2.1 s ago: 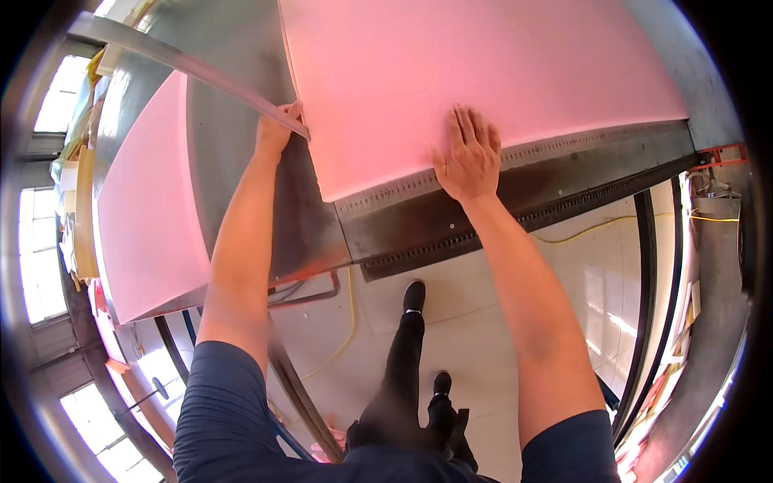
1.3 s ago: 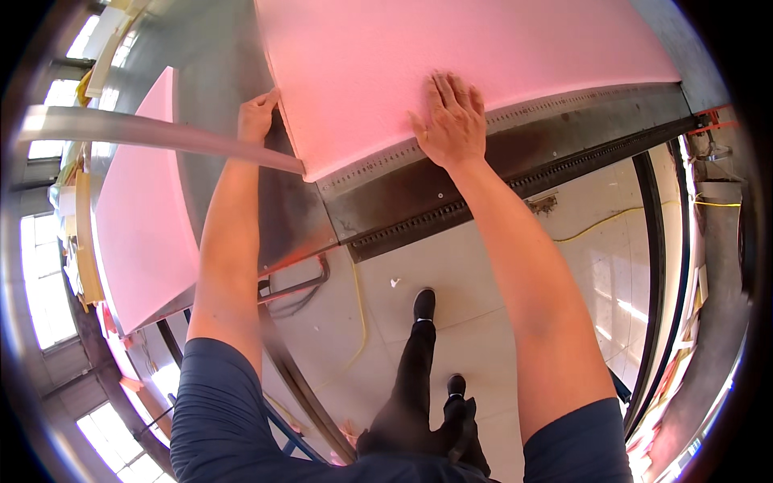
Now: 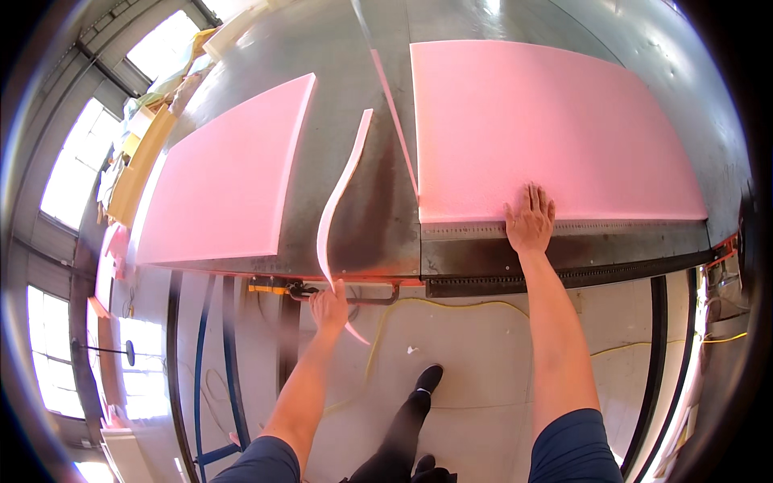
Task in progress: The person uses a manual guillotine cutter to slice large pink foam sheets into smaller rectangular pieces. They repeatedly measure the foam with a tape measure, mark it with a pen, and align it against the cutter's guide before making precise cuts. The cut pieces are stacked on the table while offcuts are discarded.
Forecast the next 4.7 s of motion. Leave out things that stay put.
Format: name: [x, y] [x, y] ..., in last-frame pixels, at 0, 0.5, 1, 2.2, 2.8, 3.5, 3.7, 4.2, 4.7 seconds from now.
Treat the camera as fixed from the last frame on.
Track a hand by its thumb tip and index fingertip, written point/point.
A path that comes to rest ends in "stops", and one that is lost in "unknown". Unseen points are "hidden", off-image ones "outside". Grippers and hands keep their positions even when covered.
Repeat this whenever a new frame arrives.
pink foam sheet: [550, 127] [538, 114] [535, 104] [527, 92] [548, 91] outside [427, 27] [293, 335] hidden
thin pink foam strip: [329, 217] [332, 225] [340, 222] [154, 446] hidden hidden hidden hidden hidden
left hand: [340, 282]/[337, 294] [340, 289]/[334, 301] [349, 291]/[341, 304] [149, 461]/[145, 468] [450, 330]/[439, 317] [452, 48]/[444, 73] [264, 184]/[271, 177] [323, 371]/[312, 363] [210, 252]/[169, 213]
right hand: [510, 205]/[530, 186] [508, 210]/[526, 187] [509, 213]/[526, 190] [489, 252]/[507, 242] [530, 208]/[526, 215] [541, 102]/[485, 103] [598, 282]/[567, 250] [548, 308]/[525, 275] [598, 317]/[573, 278]

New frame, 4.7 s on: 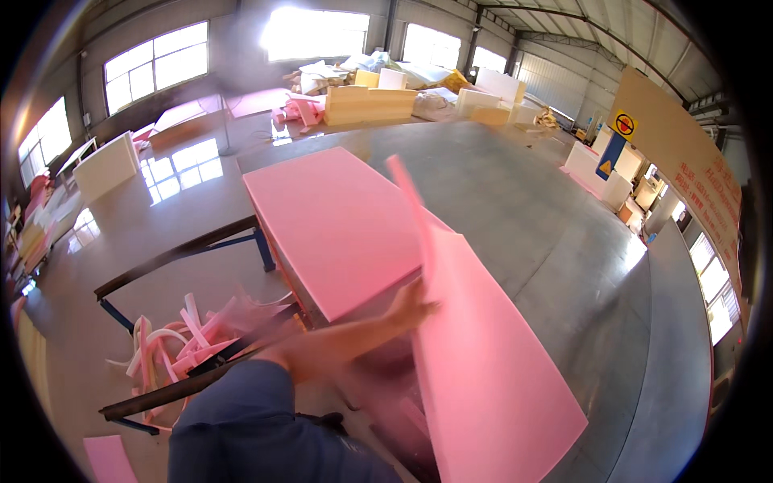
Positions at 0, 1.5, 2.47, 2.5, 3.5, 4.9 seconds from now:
pink foam sheet: [489, 362] [309, 202] [311, 202] [308, 201] [296, 225] [296, 225]
left hand: [440, 304]/[436, 277] [275, 230]/[260, 237] [298, 247]/[292, 241] [296, 247]/[292, 241] [232, 476]/[231, 474] outside
right hand: [479, 421]/[485, 410] [383, 298]/[394, 293] [384, 295]/[395, 292] [383, 296]/[393, 294] [318, 402]/[314, 386] [110, 434]/[111, 434]

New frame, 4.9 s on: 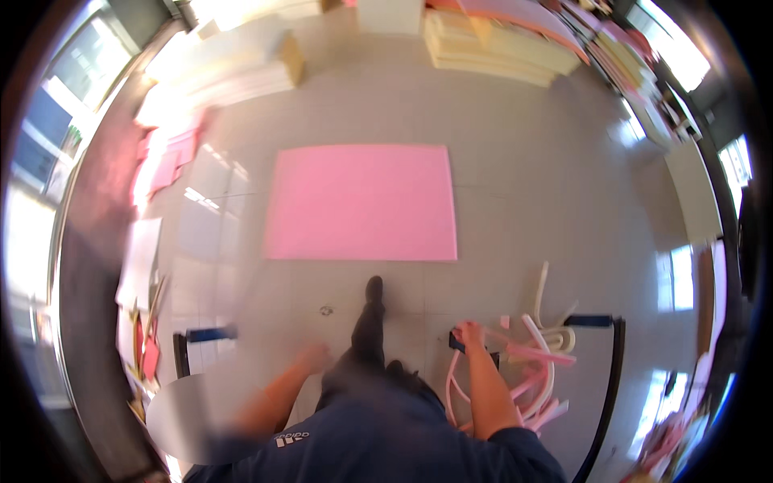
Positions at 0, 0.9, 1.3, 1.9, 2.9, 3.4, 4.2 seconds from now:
pink foam sheet: [362, 202] [372, 219] [364, 187] [319, 57] [74, 380] hidden outside
left hand: [329, 359]/[325, 350] [339, 373]/[336, 377] [356, 301]/[336, 286] [220, 121]/[210, 103] unknown
right hand: [460, 327]/[459, 329] [423, 261]/[423, 266] [394, 210]/[397, 208] [307, 155]/[291, 142] outside unknown

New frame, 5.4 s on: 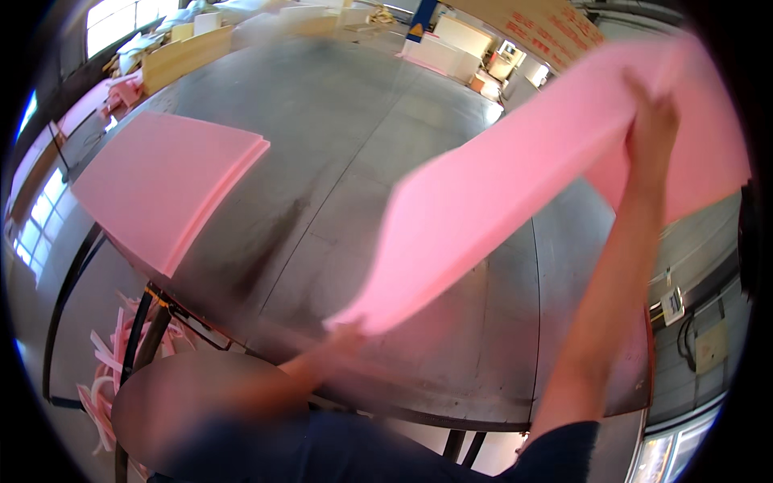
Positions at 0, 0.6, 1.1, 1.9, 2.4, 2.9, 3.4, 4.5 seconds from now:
pink foam sheet: [543, 157] [397, 134] [378, 249] [455, 285] [459, 314] [461, 315] [453, 310] [413, 297]
left hand: [369, 338]/[365, 324] [291, 252]/[303, 239] [284, 275]/[280, 269] [306, 287]/[308, 284] [339, 323]/[338, 315] [341, 318]/[341, 312] [331, 326]/[332, 329] [318, 327]/[320, 335]
right hand: [620, 73]/[632, 68] [326, 233]/[299, 232] [344, 358]/[352, 349] [492, 356]/[490, 358] [491, 380]/[484, 382] [487, 384]/[483, 386] [483, 383]/[472, 388] [484, 389]/[480, 392]

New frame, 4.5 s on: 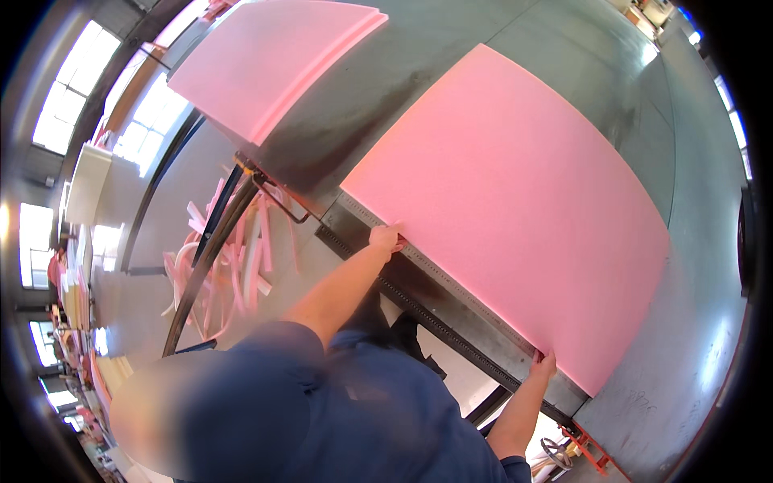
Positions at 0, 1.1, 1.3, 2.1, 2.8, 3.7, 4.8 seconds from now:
pink foam sheet: [519, 211] [560, 240] [557, 238] [557, 238] [554, 239] [511, 184] [538, 184]
left hand: [402, 222]/[403, 230] [393, 195]/[394, 195] [383, 187]/[383, 186] [385, 194]/[387, 193] [387, 211]/[386, 222] [371, 174]/[372, 172] [416, 135]/[421, 127]
right hand: [555, 347]/[551, 347] [544, 334]/[537, 339] [543, 329]/[536, 335] [550, 335]/[542, 341] [544, 342]/[530, 345] [432, 235]/[454, 223] [425, 243]/[448, 237]

